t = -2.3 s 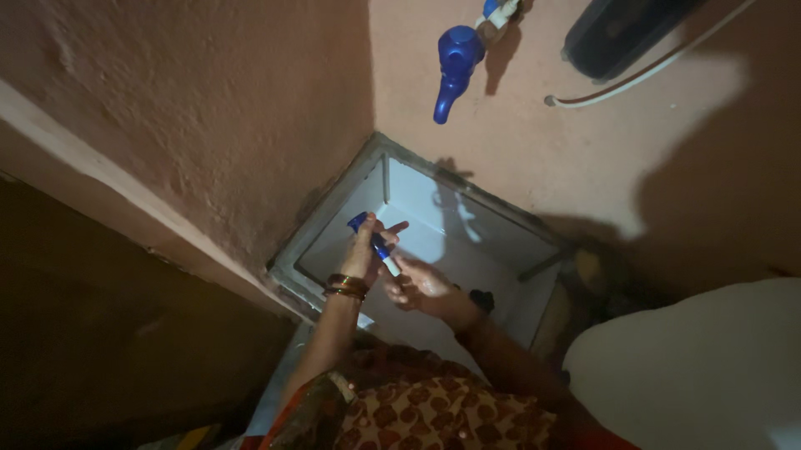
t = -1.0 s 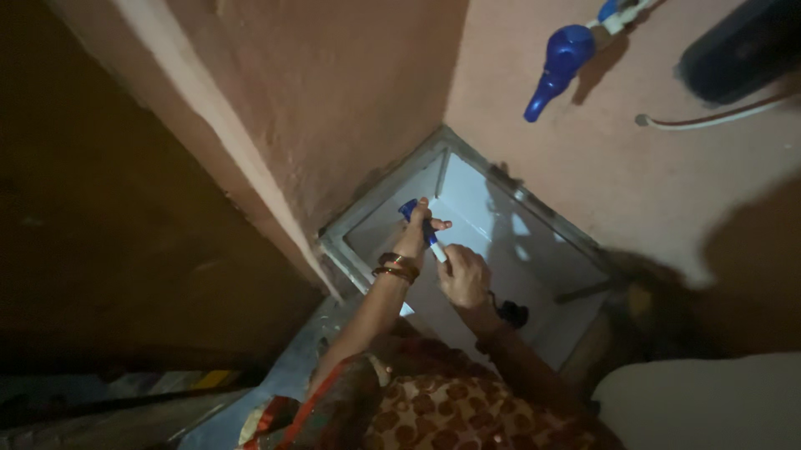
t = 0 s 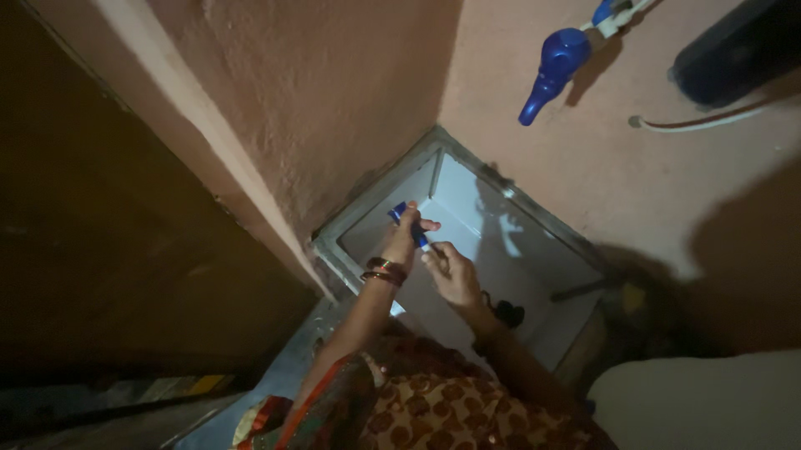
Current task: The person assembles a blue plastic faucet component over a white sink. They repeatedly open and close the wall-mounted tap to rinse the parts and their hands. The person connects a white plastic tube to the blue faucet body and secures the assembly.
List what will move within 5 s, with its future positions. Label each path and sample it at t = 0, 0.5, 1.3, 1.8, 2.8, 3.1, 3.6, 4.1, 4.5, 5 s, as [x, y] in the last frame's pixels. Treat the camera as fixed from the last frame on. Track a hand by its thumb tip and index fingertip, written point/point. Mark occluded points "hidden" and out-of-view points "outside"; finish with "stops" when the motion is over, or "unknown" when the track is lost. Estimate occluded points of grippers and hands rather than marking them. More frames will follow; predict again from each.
blue plastic faucet nozzle with white tube tip: [412, 228] [445, 230] [439, 234] [450, 229] [442, 235] [436, 239] [455, 230] [454, 208] [476, 193] [486, 178]
blue tap knob: [566, 48] [566, 48] [566, 48] [566, 48] [566, 48] [566, 48] [573, 39] [568, 65] stops
left hand: [411, 203]/[421, 211] [438, 207]/[453, 216] [437, 223]/[444, 226] [447, 226]/[457, 226] [435, 222]/[446, 227] [442, 236]/[442, 231] [469, 237]/[465, 220] [465, 198]/[459, 213] [493, 162]/[488, 184] [490, 136]/[493, 164]
right hand: [430, 250]/[428, 246] [467, 251]/[454, 258] [446, 256]/[452, 257] [457, 254]/[465, 254] [460, 263]/[445, 278] [501, 222]/[489, 227] outside/[554, 25] [502, 128]/[497, 146] [519, 132]/[511, 136] [558, 126]/[541, 131]

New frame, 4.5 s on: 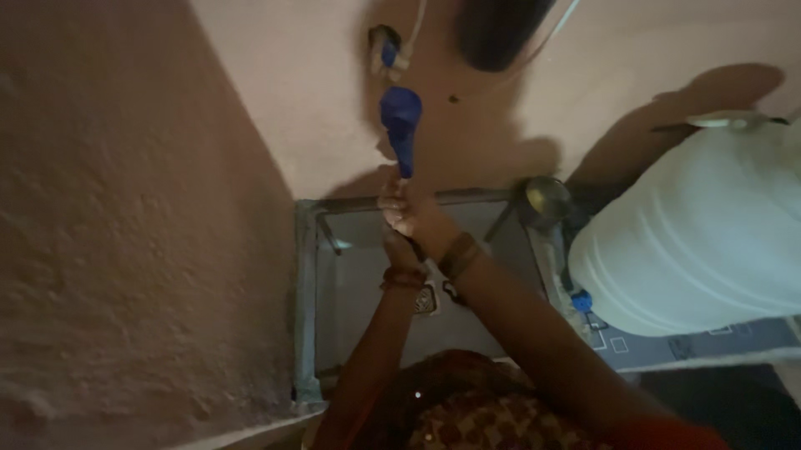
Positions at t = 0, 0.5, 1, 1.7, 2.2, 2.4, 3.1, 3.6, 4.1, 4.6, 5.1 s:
blue plastic faucet nozzle with white tube tip: [411, 244] [408, 227] [395, 226] [399, 214] [396, 231] [402, 233] [392, 198] [400, 192] [401, 197] [415, 277] [399, 236]
blue tap knob: [400, 105] [400, 105] [379, 85] [402, 124] stops
left hand: [401, 210]/[413, 229] [380, 194]/[404, 213] [379, 195]/[397, 215] [378, 195]/[393, 195] [408, 232]/[397, 221] [411, 235]/[399, 224] [403, 195]/[387, 181] [409, 194]/[396, 176] [412, 199]/[398, 181] [403, 258]/[404, 254] [404, 239]/[397, 229]
right hand: [399, 174]/[398, 184] [425, 152]/[418, 165] [360, 55]/[370, 67] [426, 162]/[431, 168] [404, 198]/[396, 209] [421, 192]/[409, 198] [438, 205]/[432, 208] [447, 207]/[441, 208] [437, 214]/[428, 211] [410, 234]/[399, 237] [405, 214]/[394, 217]

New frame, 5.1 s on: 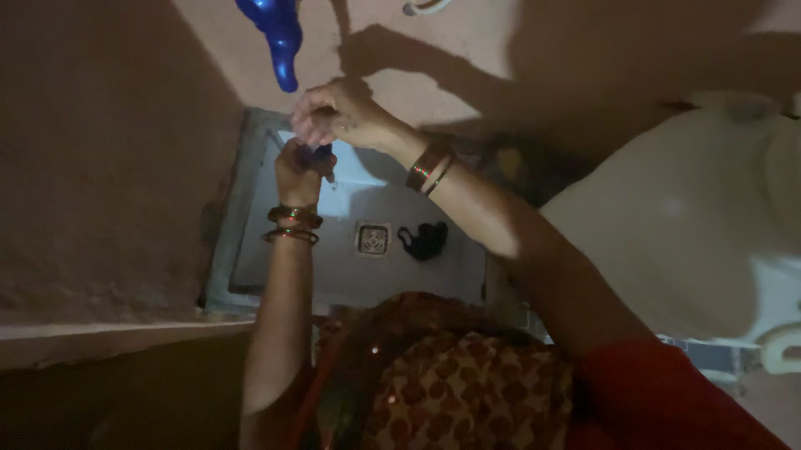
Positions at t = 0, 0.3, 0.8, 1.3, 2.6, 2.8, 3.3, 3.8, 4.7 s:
blue plastic faucet nozzle with white tube tip: [320, 154] [331, 160] [347, 203] [357, 207] [315, 126] [320, 160] [321, 212] [330, 234] [316, 230]
blue tap knob: [265, 4] [265, 4] [265, 4] [265, 4] [295, 8] [296, 13] hidden hidden [277, 13]
left hand: [325, 158]/[319, 146] [341, 166]/[332, 152] [339, 187]/[323, 181] [345, 185]/[335, 184] [332, 133]/[306, 117] [336, 165]/[310, 154] [331, 212]/[314, 192] [337, 227]/[326, 213] [281, 217]/[294, 201]
right hand: [309, 122]/[298, 123] [339, 129]/[324, 118] [346, 210]/[342, 194] [345, 207]/[349, 194] [270, 42]/outside [271, 47]/[283, 3] [366, 98]/[379, 43] [429, 209]/[429, 199] [347, 239]/[347, 259]

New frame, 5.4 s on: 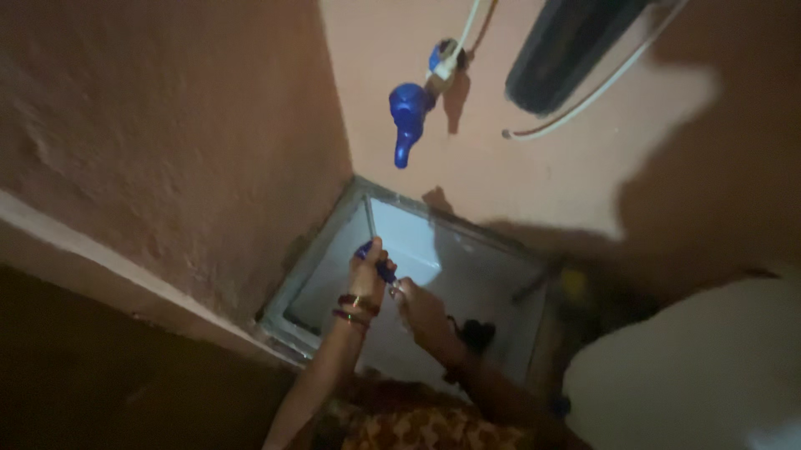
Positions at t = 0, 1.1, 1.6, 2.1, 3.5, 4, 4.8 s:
blue plastic faucet nozzle with white tube tip: [379, 266] [376, 266] [379, 269] [384, 271] [372, 265] [355, 262] [362, 276]
left hand: [378, 235]/[379, 245] [366, 241]/[372, 249] [361, 240]/[374, 249] [352, 243]/[372, 249] [334, 235]/[367, 238] [314, 239]/[347, 236] [327, 252]/[356, 250]
right hand: [398, 287]/[399, 294] [399, 285]/[398, 295] [406, 276]/[386, 300] [397, 289]/[403, 283] [396, 284]/[390, 304] [410, 252]/[393, 251] [436, 137]/[439, 132]

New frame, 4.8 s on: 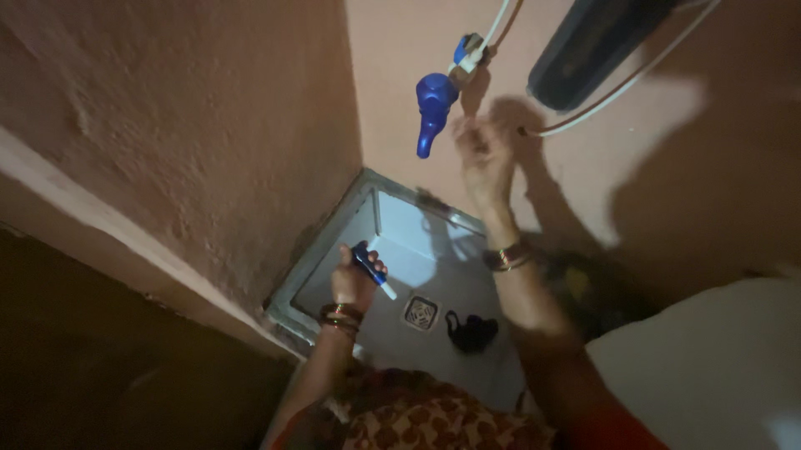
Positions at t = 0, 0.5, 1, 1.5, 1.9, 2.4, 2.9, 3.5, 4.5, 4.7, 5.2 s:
blue plastic faucet nozzle with white tube tip: [373, 270] [379, 270] [380, 266] [371, 249] [370, 252] [368, 251] [369, 257] [372, 259] [382, 243] [377, 245] [387, 257]
left hand: [339, 245]/[368, 245] [349, 241]/[375, 246] [349, 237]/[376, 241] [335, 229]/[361, 223] [348, 226]/[367, 224] [367, 208]/[365, 221] [367, 211]/[364, 220] [367, 223]/[368, 228] [367, 226]/[390, 228] [393, 252]/[403, 249] [400, 263]/[402, 249]
right hand: [456, 132]/[459, 127] [418, 53]/[420, 95] [435, 33]/[423, 93] [411, 207]/[395, 216] [390, 263]/[383, 284] [373, 272]/[375, 270] [386, 268]/[380, 290] [382, 284]/[386, 285] [396, 268]/[395, 265] [394, 273]/[397, 265] [408, 268]/[404, 255]

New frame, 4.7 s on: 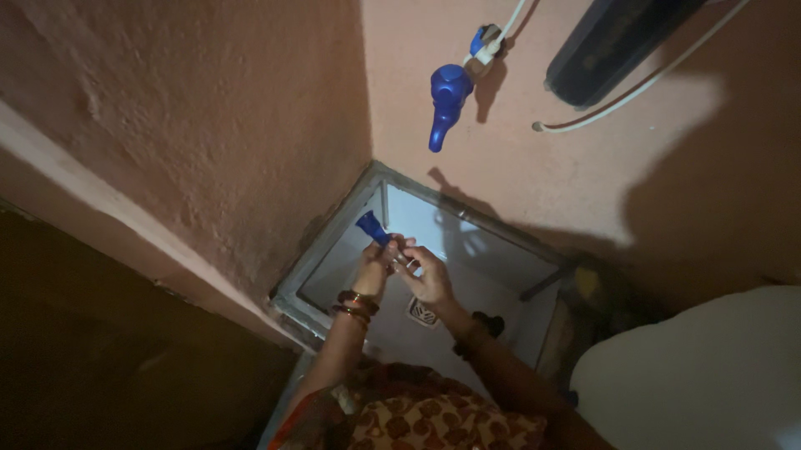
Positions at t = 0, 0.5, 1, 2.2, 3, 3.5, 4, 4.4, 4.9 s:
blue plastic faucet nozzle with white tube tip: [379, 235] [389, 247] [397, 246] [394, 259] [398, 268] [402, 277] [397, 256] [392, 256] [381, 257]
left hand: [395, 242]/[405, 240] [403, 253]/[405, 239] [395, 260]/[390, 239] [374, 239]/[392, 234] [390, 242]/[404, 247] [394, 248]/[408, 258] [405, 255]/[409, 258] [406, 261]/[395, 234] [381, 229]/[375, 225]
right hand: [395, 264]/[399, 256] [410, 259]/[407, 245] [406, 260]/[413, 238] [414, 263]/[408, 264] [388, 309]/[420, 227] [395, 312]/[405, 226] [400, 301]/[402, 230] [417, 268]/[414, 264] [392, 288]/[391, 291]

